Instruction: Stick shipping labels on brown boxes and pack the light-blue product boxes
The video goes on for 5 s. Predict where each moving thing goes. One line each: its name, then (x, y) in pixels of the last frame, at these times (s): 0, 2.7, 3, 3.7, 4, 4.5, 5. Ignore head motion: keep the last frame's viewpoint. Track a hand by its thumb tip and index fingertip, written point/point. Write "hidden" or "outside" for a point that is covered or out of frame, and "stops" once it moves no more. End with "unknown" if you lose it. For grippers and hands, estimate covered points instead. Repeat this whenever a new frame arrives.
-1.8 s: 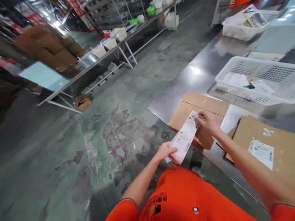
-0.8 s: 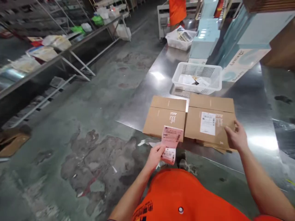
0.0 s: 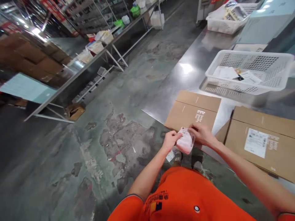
strip of shipping labels: (184, 141) hidden (198, 170) (185, 141) (171, 145) (171, 130) (205, 151)
flat brown box: hidden (195, 115) (195, 115) (195, 115) (195, 115) (195, 118) (210, 123)
white shipping label: (185, 136) (251, 144) (251, 144) (251, 144) (251, 144) (251, 144) hidden
white shipping label: hidden hidden (194, 162) (191, 122) (189, 118) (192, 119) (207, 124)

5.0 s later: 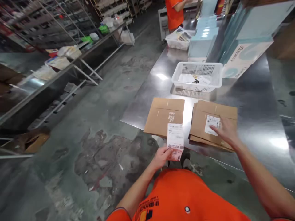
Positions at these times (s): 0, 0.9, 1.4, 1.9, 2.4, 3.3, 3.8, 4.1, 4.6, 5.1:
strip of shipping labels: (175, 141) (158, 136) (147, 130) (170, 135) (174, 152) (145, 135) (166, 134) (180, 141) (167, 139) (145, 139)
flat brown box: (180, 118) (208, 122) (208, 122) hidden hidden hidden hidden hidden hidden hidden
flat brown box: (165, 117) (165, 117) (165, 117) (209, 119) (217, 124) (217, 124) (217, 124) hidden hidden hidden
flat brown box: hidden hidden hidden (164, 117) (164, 117) (164, 117) (190, 119) (218, 121) (213, 122) (213, 122)
white shipping label: (178, 119) (205, 123) (205, 123) hidden hidden hidden hidden hidden hidden hidden
white shipping label: hidden (161, 119) (163, 116) (206, 120) (212, 122) (212, 122) (212, 122) hidden hidden hidden
white shipping label: hidden hidden hidden hidden (173, 146) (165, 119) (190, 121) (215, 122) (209, 123) (209, 123)
white shipping label: hidden hidden hidden hidden hidden hidden hidden hidden (166, 136) (162, 118)
left hand: (173, 149)/(175, 149) (158, 145)/(156, 144) (146, 129)/(147, 130) (168, 140)/(169, 145) (173, 147)/(170, 139) (144, 130)/(146, 132) (165, 139)/(167, 141) (177, 146)/(173, 151) (164, 133)/(162, 138) (144, 142)/(147, 144)

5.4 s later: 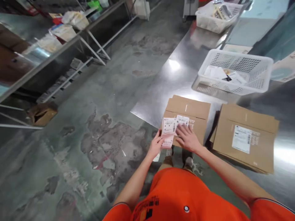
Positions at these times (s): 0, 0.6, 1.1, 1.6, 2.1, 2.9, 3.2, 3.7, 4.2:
strip of shipping labels: (168, 133) (207, 159) (189, 159) (174, 153) (170, 152) (176, 144) (207, 159) (194, 172) (173, 154)
flat brown box: (187, 120) (249, 140) (248, 138) (248, 138) (248, 138) (248, 138) hidden hidden hidden
flat brown box: hidden (187, 121) (187, 121) (187, 121) (187, 121) (195, 125) (249, 139) stops
white shipping label: (182, 124) (248, 141) (244, 139) (244, 139) (244, 139) (244, 139) hidden hidden hidden
white shipping label: hidden hidden (184, 147) (175, 147) (183, 123) (191, 128) (243, 139) (245, 139) (245, 139)
white shipping label: hidden hidden hidden hidden hidden hidden hidden (185, 156) (182, 123)
left hand: (166, 138)/(167, 136) (209, 168)/(204, 169) (189, 146)/(186, 148) (177, 158)/(177, 144) (167, 157)/(166, 157) (179, 150)/(178, 151) (209, 166)/(204, 165) (201, 164)/(194, 157) (171, 156)/(169, 156)
right hand: (178, 136)/(178, 127) (250, 146)/(259, 134) (192, 146)/(192, 148) (177, 141)/(179, 144) (186, 117)/(188, 112) (219, 129)/(221, 125) (267, 145)/(274, 139) (198, 156)/(202, 160) (186, 119)/(188, 113)

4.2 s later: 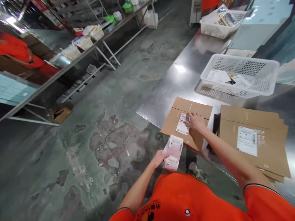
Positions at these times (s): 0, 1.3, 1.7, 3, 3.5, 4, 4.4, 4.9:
strip of shipping labels: (173, 153) hidden (200, 167) (168, 136) (194, 161) (176, 150) (160, 150) (170, 149)
flat brown box: (187, 123) (254, 155) (252, 144) (252, 144) hidden hidden hidden hidden
flat brown box: hidden (230, 132) (230, 132) (184, 126) (256, 139) (245, 134) stops
white shipping label: (184, 124) (244, 151) (250, 145) (250, 145) hidden hidden hidden hidden
white shipping label: hidden hidden hidden (181, 128) (248, 137) (246, 134) stops
white shipping label: hidden hidden hidden hidden hidden (176, 146) (179, 125) (182, 126)
right hand: (186, 120)/(189, 114) (271, 174)/(283, 151) (201, 159)/(206, 164) (200, 132)/(204, 129) (254, 144)/(264, 132) (178, 141)/(179, 144) (181, 120)/(184, 114) (192, 129)/(198, 126)

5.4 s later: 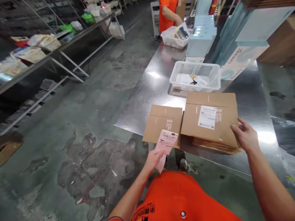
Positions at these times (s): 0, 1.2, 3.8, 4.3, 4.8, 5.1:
strip of shipping labels: (165, 147) (144, 152) hidden outside outside outside
flat brown box: (210, 118) (204, 117) hidden hidden hidden hidden
flat brown box: (163, 125) (163, 125) (198, 128) (206, 125) (215, 123) (215, 123)
white shipping label: hidden (159, 124) (195, 129) (202, 128) (210, 126) (210, 126)
left hand: (164, 150)/(166, 150) (138, 147)/(140, 150) (197, 126)/(185, 117) unknown
right hand: (227, 124)/(231, 118) (153, 127)/(156, 119) unknown

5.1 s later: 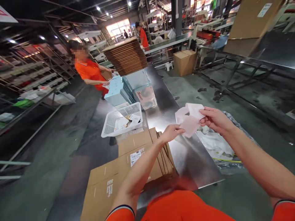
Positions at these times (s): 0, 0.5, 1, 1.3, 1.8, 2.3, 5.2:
strip of shipping labels: (190, 118) (194, 131) (203, 132) (203, 132) (203, 132) hidden hidden
stack of flat brown boxes: (152, 157) (152, 157) (152, 157) (152, 157) (152, 157) (152, 157) (151, 139)
white shipping label: hidden hidden (171, 130) (167, 129) (157, 137) (135, 137) hidden
left hand: (185, 130)/(184, 127) (185, 134)/(184, 137) (161, 121)/(162, 124) (158, 121)/(157, 119) (153, 132)/(153, 136) (130, 135)/(130, 139) (126, 165)/(108, 152)

